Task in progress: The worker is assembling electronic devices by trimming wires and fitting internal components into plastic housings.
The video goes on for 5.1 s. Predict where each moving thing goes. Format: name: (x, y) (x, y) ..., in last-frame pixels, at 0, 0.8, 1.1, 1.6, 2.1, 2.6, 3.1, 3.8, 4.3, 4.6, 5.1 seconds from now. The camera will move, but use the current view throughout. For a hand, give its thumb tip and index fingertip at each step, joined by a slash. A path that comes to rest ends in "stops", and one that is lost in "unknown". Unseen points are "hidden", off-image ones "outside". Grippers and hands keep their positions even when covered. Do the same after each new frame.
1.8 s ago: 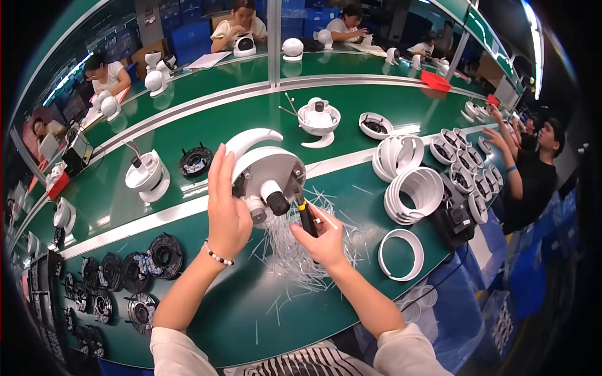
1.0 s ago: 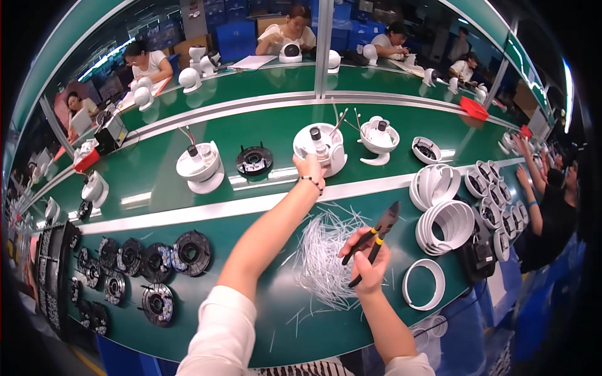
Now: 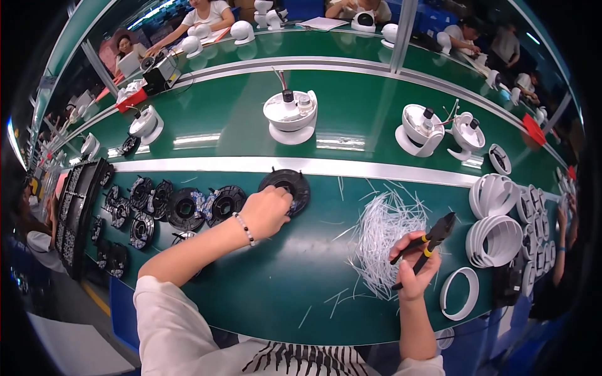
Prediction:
black and yellow cutting pliers: (428, 243) (390, 225) (398, 212) (431, 195) (421, 199) (428, 214) (404, 229) (398, 254) (361, 219) (326, 186) (332, 155)
white camera housing with wires: (291, 115) (317, 108) (347, 98) (386, 180) (386, 179) (365, 117) (331, 108) (405, 117) stops
white camera housing with wires: (146, 124) (146, 124) (146, 124) (146, 124) (146, 124) (146, 124) (146, 124) (163, 127) (172, 112) (140, 143) (184, 235)
left hand: (285, 219)/(289, 201) (321, 107)/(306, 113) (342, 112)/(333, 94) (353, 204)/(361, 146) (358, 209)/(367, 152) (345, 145)/(347, 98) (333, 112)/(333, 106) (205, 113)/(207, 118) (222, 106)/(218, 104) (215, 142)/(209, 117) (257, 198)/(259, 152)
right hand: (399, 264)/(409, 234) (376, 249)/(393, 222) (384, 242)/(401, 213) (433, 230)/(460, 205) (424, 224)/(442, 205) (427, 227)/(447, 215) (404, 243)/(420, 227) (390, 263)/(397, 240) (401, 261)/(419, 230) (333, 214)/(335, 175) (350, 193)/(355, 154)

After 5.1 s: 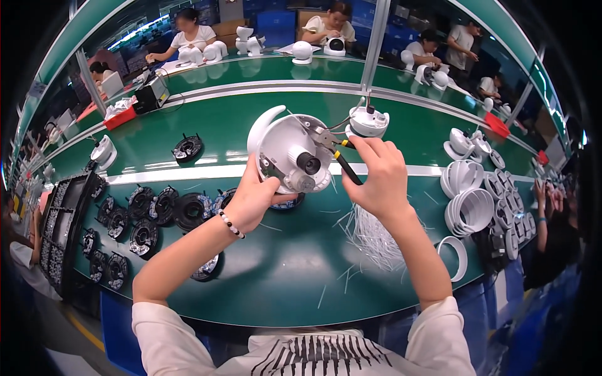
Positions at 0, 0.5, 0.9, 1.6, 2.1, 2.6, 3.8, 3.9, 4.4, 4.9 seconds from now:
black and yellow cutting pliers: (335, 147) (353, 156) (382, 182) (347, 240) (315, 293) (313, 272) stops
white camera housing with wires: (291, 152) (315, 149) (358, 102) (324, 125) (384, 132) stops
black disc with circuit board: (187, 149) (187, 149) (187, 149) (187, 149) (187, 149) (187, 149) (187, 149) (253, 149) (247, 134) (219, 155)
left hand: (279, 183)/(276, 148) (293, 175)/(290, 144) (294, 133)/(296, 96) (301, 127)/(307, 133) (292, 128)/(280, 121) (279, 150)/(271, 133) (244, 131)/(234, 122) (252, 136)/(242, 128) (251, 121)/(254, 120) (231, 172)/(246, 168)
right hand: (351, 172)/(354, 141) (363, 176)/(366, 151) (378, 200)/(392, 180) (357, 257)/(351, 224) (331, 306)/(313, 285) (321, 290)/(318, 261) (389, 305)/(389, 299) (417, 289)/(420, 283) (432, 279)/(440, 270) (444, 270)/(447, 268)

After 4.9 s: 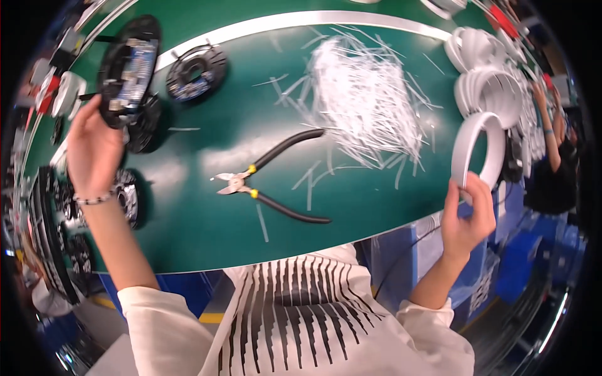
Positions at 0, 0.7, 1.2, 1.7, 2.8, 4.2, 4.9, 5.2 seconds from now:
black disc with circuit board: (128, 71) (109, 123) (112, 124) (136, 117) (213, 143) (164, 167) (167, 174) (164, 173)
white plastic ring: (478, 155) (265, 159) (239, 143) (255, 154) (184, 134) (187, 160) (186, 171) (189, 166)
left hand: (92, 102)/(109, 83) (138, 142)/(129, 120) (147, 147)/(132, 120) (164, 152)/(125, 129) (224, 212)/(224, 145) (163, 136)/(200, 125) (163, 140)/(195, 129) (161, 138)/(195, 129)
right hand: (455, 181)/(462, 179) (249, 152)/(257, 99) (247, 199)/(233, 137) (258, 196)/(248, 97) (179, 218)/(224, 50) (204, 223)/(180, 105) (210, 231)/(176, 104) (221, 234)/(193, 82)

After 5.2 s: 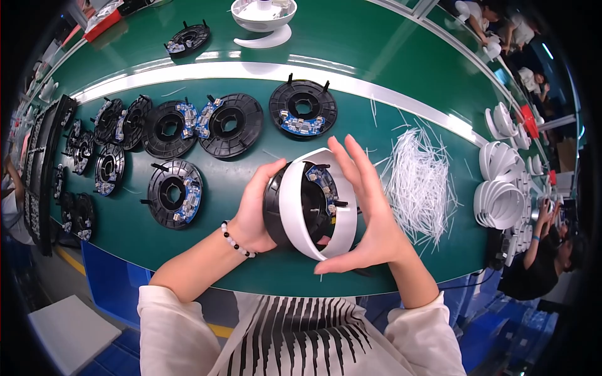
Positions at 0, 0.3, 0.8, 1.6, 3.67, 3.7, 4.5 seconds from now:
black and yellow cutting pliers: hidden hidden hidden hidden (402, 14) (399, 13) (457, 20)
black disc with circuit board: (301, 203) (305, 205) (294, 222) (294, 240) (361, 39) stops
white plastic ring: (318, 204) (318, 208) (294, 225) (289, 244) (361, 38) stops
white camera housing with wires: (263, 18) (263, 18) (263, 18) (263, 18) (408, 33) (404, 34) (477, 82)
left hand: (281, 158)/(325, 171) (282, 160)/(324, 172) (261, 144)/(321, 164) (234, 146)/(291, 138) (363, 36)/(355, 26) (372, 41)/(363, 31) (423, 88)/(413, 88)
right hand: (318, 268)/(353, 136) (297, 260)/(350, 152) (293, 263)/(326, 156) (274, 251)/(322, 155) (425, 19)/(422, 13) (419, 17)/(416, 12) (477, 38)/(476, 22)

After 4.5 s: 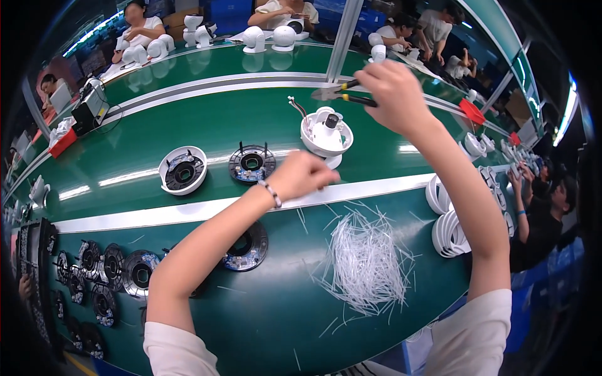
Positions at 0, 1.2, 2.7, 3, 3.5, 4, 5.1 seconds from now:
black and yellow cutting pliers: (344, 92) (297, 329) stops
black disc with circuit board: (252, 164) (255, 257) (214, 281) (224, 291) (229, 293) (234, 308) (230, 316)
white plastic ring: hidden hidden (296, 303) (295, 319) (292, 313) (229, 317) (231, 316)
left hand: (334, 179)/(326, 180) (238, 261)/(245, 239) (207, 309)/(199, 266) (213, 318)/(210, 272) (209, 302)/(214, 274) (195, 307)/(226, 287) (185, 287)/(232, 276)
right hand: (370, 98)/(364, 82) (352, 324)/(363, 302) (333, 326)/(321, 325) (323, 343)/(319, 335) (301, 335)/(297, 282) (242, 350)/(237, 276) (242, 350)/(230, 278)

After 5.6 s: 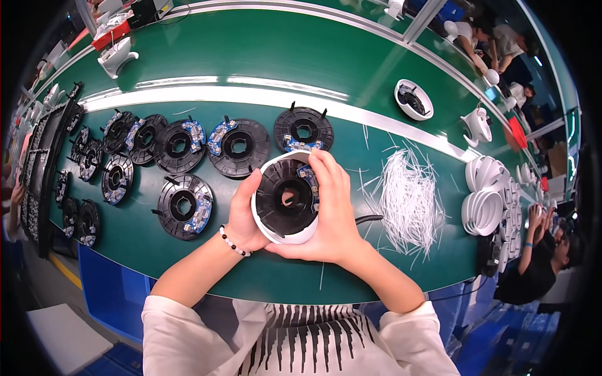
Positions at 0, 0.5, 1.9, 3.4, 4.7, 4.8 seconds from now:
black disc with circuit board: (303, 133) (303, 133) (303, 133) (272, 149) (274, 188) (276, 187)
black disc with circuit board: (287, 197) (291, 193) (408, 86) stops
white plastic ring: (287, 198) (290, 193) (408, 86) stops
white plastic ring: hidden hidden (484, 216) (341, 220) (286, 192) (289, 189)
left hand: (255, 166)/(299, 168) (245, 176)/(282, 162) (314, 99)/(307, 75) (260, 157)/(250, 136) (243, 153)/(288, 156) (244, 152)/(287, 155)
right hand: (278, 242)/(315, 155) (270, 235)/(320, 154) (484, 200)/(487, 199) (338, 262)/(350, 186) (269, 241)/(334, 152) (271, 240)/(336, 147)

